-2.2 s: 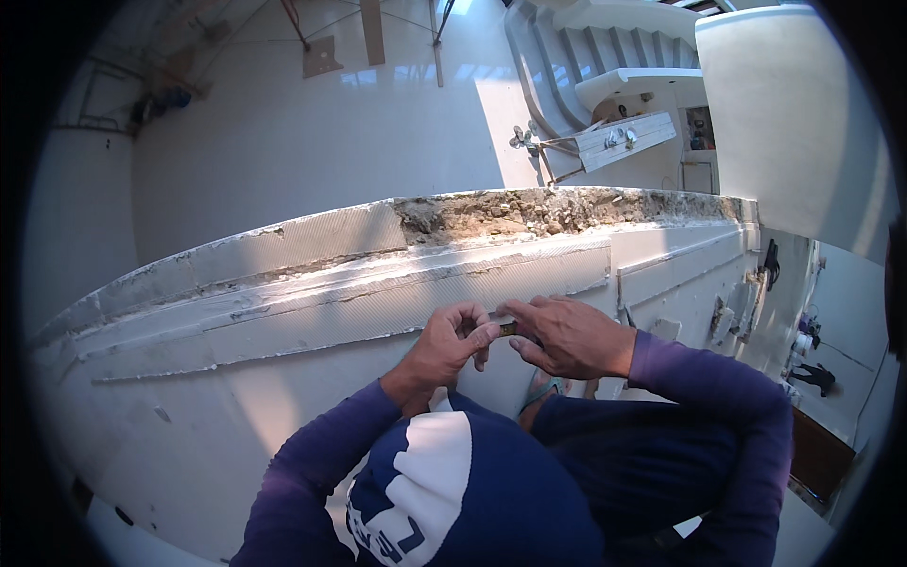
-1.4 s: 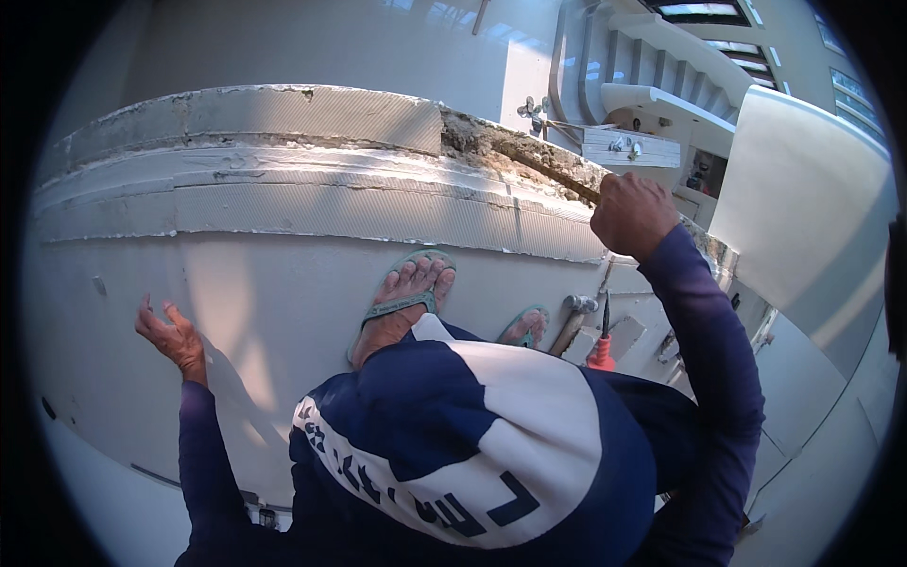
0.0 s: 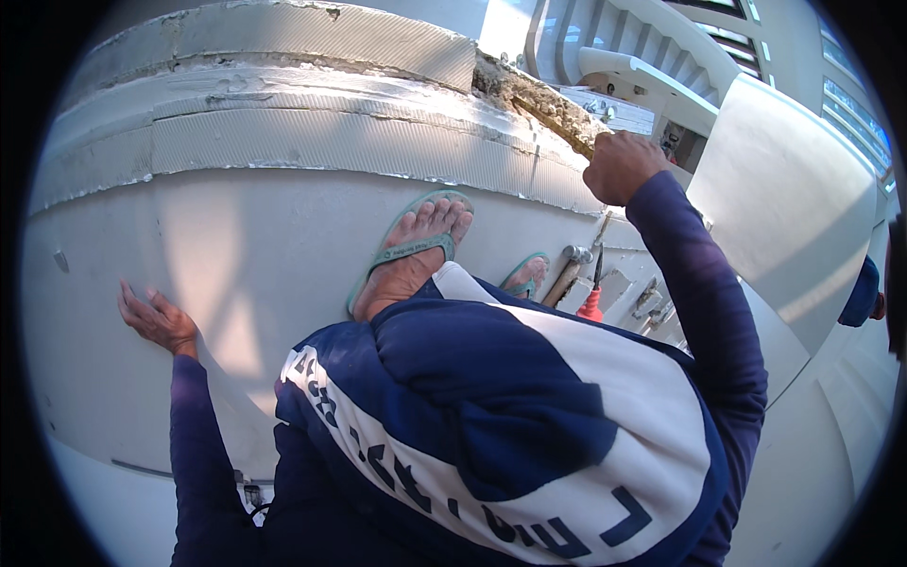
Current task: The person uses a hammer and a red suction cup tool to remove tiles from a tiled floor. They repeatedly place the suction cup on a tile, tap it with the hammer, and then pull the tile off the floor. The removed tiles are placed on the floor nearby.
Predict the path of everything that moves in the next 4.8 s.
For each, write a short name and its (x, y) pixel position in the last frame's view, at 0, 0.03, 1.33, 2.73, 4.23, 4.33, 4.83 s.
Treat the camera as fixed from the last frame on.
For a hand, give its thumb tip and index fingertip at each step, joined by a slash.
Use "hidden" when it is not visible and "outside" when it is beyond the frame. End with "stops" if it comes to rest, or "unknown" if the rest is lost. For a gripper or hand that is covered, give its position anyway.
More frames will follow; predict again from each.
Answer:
chisel with red grip and round guard: (592, 298) (592, 298) (592, 298) (604, 288) (503, 99) (566, 34) (590, 87)
pink and green tape measure: (601, 156) (602, 156) (573, 322) hidden (586, 331) stops
small mortar chunk: hidden hidden hidden hidden (486, 141) (410, 337) (410, 337)
left hand: (148, 287)/(122, 280) (148, 288)/(121, 280) (212, 263)/(195, 261) (512, 368)/(463, 391) (510, 146)/(518, 129) (573, 88)/(566, 74) (602, 117)/(592, 106)
right hand: (600, 167)/(611, 167) (601, 168)/(611, 169) (552, 315)/(543, 313) (597, 293)/(603, 291) (507, 156)/(514, 150) (506, 218)/(517, 203) (547, 290)/(562, 292)

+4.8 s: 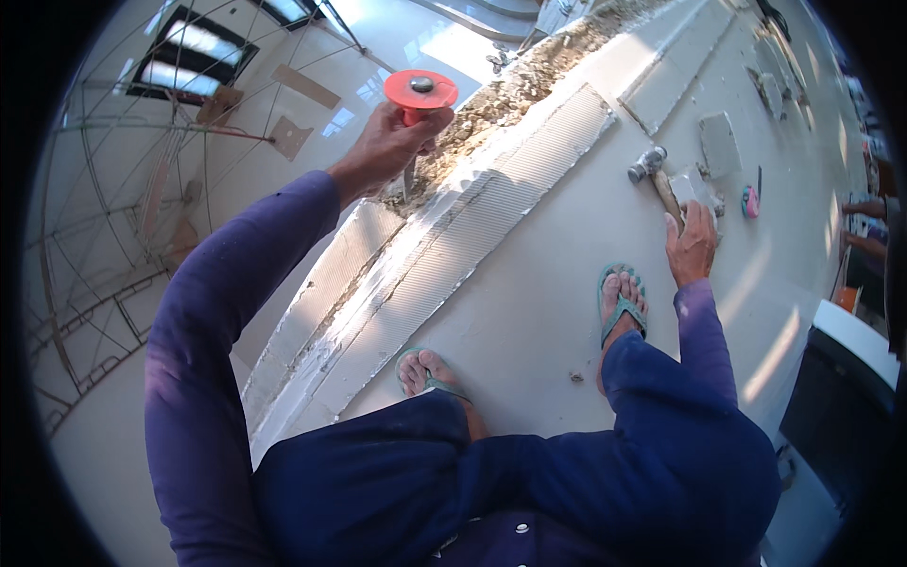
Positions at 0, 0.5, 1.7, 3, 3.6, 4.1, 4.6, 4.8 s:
chisel with red grip and round guard: (414, 120) (414, 139) (422, 134) (430, 131) stops
wooden-handled ball-peen hammer: (663, 191) (663, 191) (666, 201) (571, 115) (574, 101) (542, 125) (542, 117) (553, 107)
short ribbed tile piece: (690, 191) (698, 202) (707, 173) stops
left hand: (450, 114)/(444, 113) (440, 136)/(436, 134) (450, 128)/(443, 132) (447, 134)/(443, 122) (447, 130)/(433, 133) (448, 133)/(433, 136) stops
right hand: (666, 217)/(679, 203) (666, 228)/(678, 217) (664, 215)/(678, 213) (541, 92)/(552, 104) (538, 95)/(543, 107) (524, 109)/(534, 112) (518, 116)/(529, 118) (520, 109)/(529, 114)

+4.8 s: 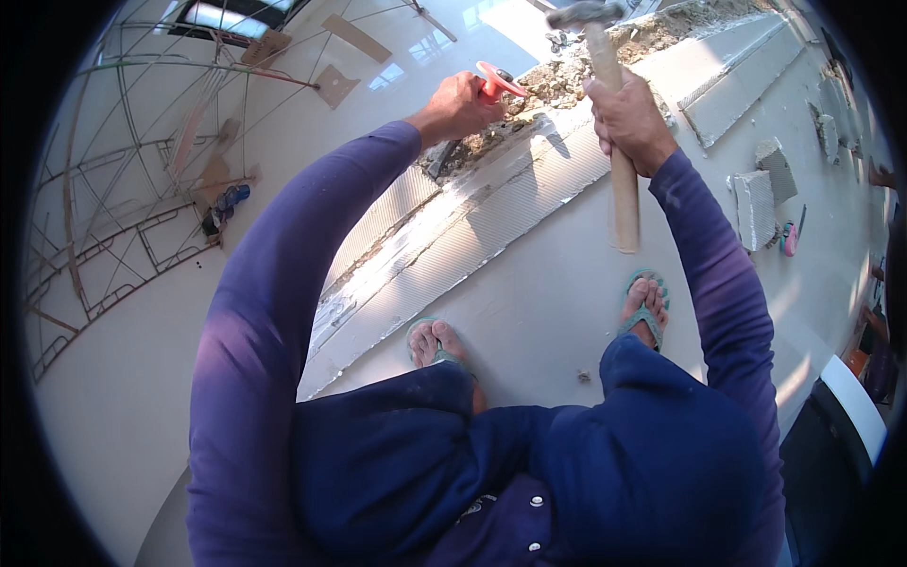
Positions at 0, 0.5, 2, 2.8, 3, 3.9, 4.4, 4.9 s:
chisel with red grip and round guard: (482, 99) (478, 100) (474, 103) (468, 112) (465, 126) (460, 124) (445, 140) (462, 128)
wooden-handled ball-peen hammer: (612, 99) (596, 111) (592, 260) stops
long ribbed tile piece: (397, 203) (397, 203) (397, 203) (397, 203) (397, 203) (397, 203) (397, 203) (382, 219)
left hand: (501, 110)/(481, 111) (502, 109)/(477, 111) (496, 111)/(475, 113) (486, 126)/(465, 113) (431, 158)/(414, 151) (431, 158)/(418, 174) (430, 164)/(424, 175) (421, 161)/(412, 179)
right hand: (577, 94)/(586, 101) (574, 117)/(581, 115) (589, 279)/(606, 256) (447, 90)/(477, 88) (472, 98)/(484, 87) (490, 87)/(499, 78) (494, 79)/(506, 80) (491, 92)/(502, 82)

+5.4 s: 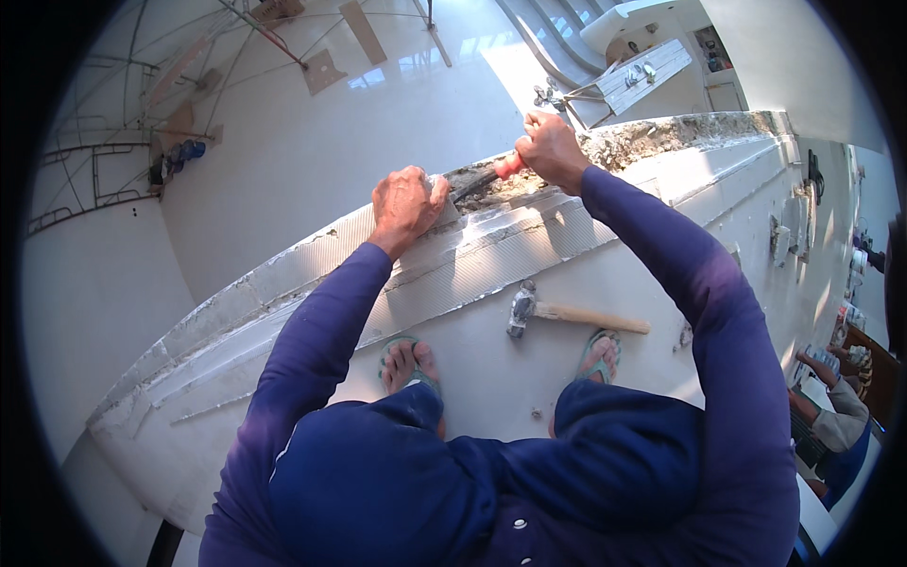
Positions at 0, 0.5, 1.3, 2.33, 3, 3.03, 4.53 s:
chisel with red grip and round guard: (500, 169) (496, 168) (569, 196) (529, 362) (512, 380) (512, 380) (508, 366)
long ribbed tile piece: (404, 224) (397, 226) (398, 219) (405, 199) (440, 229) (451, 232) (684, 321)
left hand: (435, 182)/(417, 195) (434, 181)/(415, 186) (440, 178)/(418, 194) (425, 167)/(415, 173) (494, 179)/(466, 199) (508, 183)/(479, 202) (501, 380)/(499, 357)
right hand: (512, 146)/(519, 148) (513, 144)/(522, 144) (611, 173)/(623, 178) (556, 330)/(563, 319) (486, 284)/(505, 263) (479, 287)/(499, 263) (611, 327)/(624, 307)

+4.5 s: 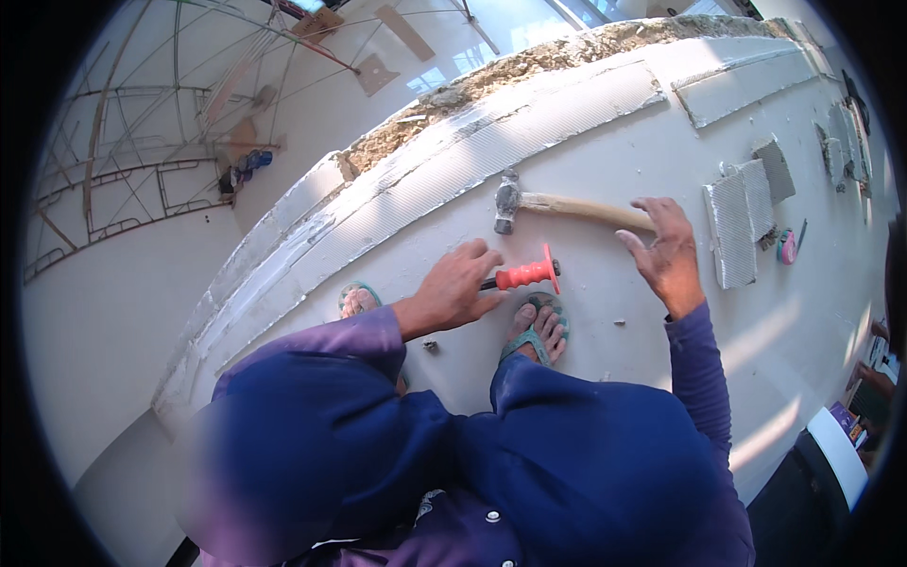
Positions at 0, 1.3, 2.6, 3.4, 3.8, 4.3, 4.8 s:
chisel with red grip and round guard: (510, 278) (373, 129) (399, 121) (399, 120) (402, 120) (402, 120) (411, 121)
wooden-handled ball-peen hammer: (570, 207) (506, 104) (471, 145) (472, 143) (474, 144) (494, 131) (502, 138)
left hand: (501, 294)/(498, 267) (401, 131)/(402, 119) (424, 133)/(426, 119) (426, 132)/(428, 119) (425, 132)/(428, 118) (426, 137)/(428, 122) (426, 139)/(429, 129)
right hand: (630, 230)/(640, 203) (482, 138)/(484, 152) (454, 148)/(468, 166) (456, 151)/(472, 162) (456, 151)/(470, 160) (473, 132)/(482, 141) (479, 129)/(486, 138)

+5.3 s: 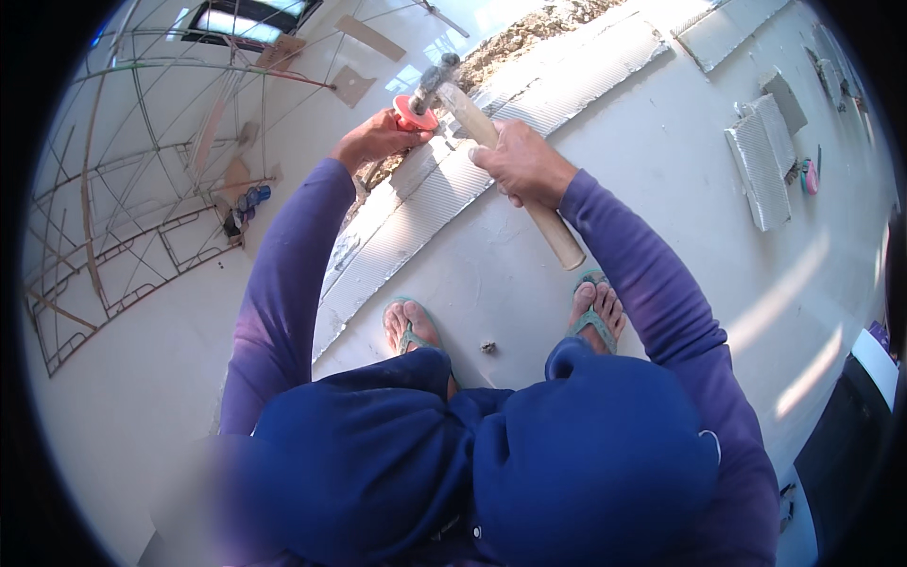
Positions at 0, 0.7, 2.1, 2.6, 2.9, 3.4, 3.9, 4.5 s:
chisel with red grip and round guard: (405, 125) (405, 129) (419, 126) (427, 126) (416, 142) (400, 147) (397, 136) (397, 149)
wooden-handled ball-peen hammer: (489, 142) (501, 131) (557, 258) stops
flat ribbed tile piece: hidden hidden (329, 215) (329, 215) (340, 209) (348, 207) (345, 206) (328, 208)
left hand: (431, 138)/(430, 129) (428, 138)/(428, 126) (449, 133)/(435, 136) (441, 133)/(421, 126) (359, 154)/(355, 189) (364, 162)/(358, 188) (359, 156)/(355, 180) (355, 170)/(346, 192)
right hand: (476, 154)/(492, 161) (490, 146)/(499, 146) (512, 196)/(516, 157) (406, 101)/(431, 102) (403, 109)/(425, 116) (405, 116)/(420, 112) (398, 106)/(404, 100) (407, 119)/(414, 109)

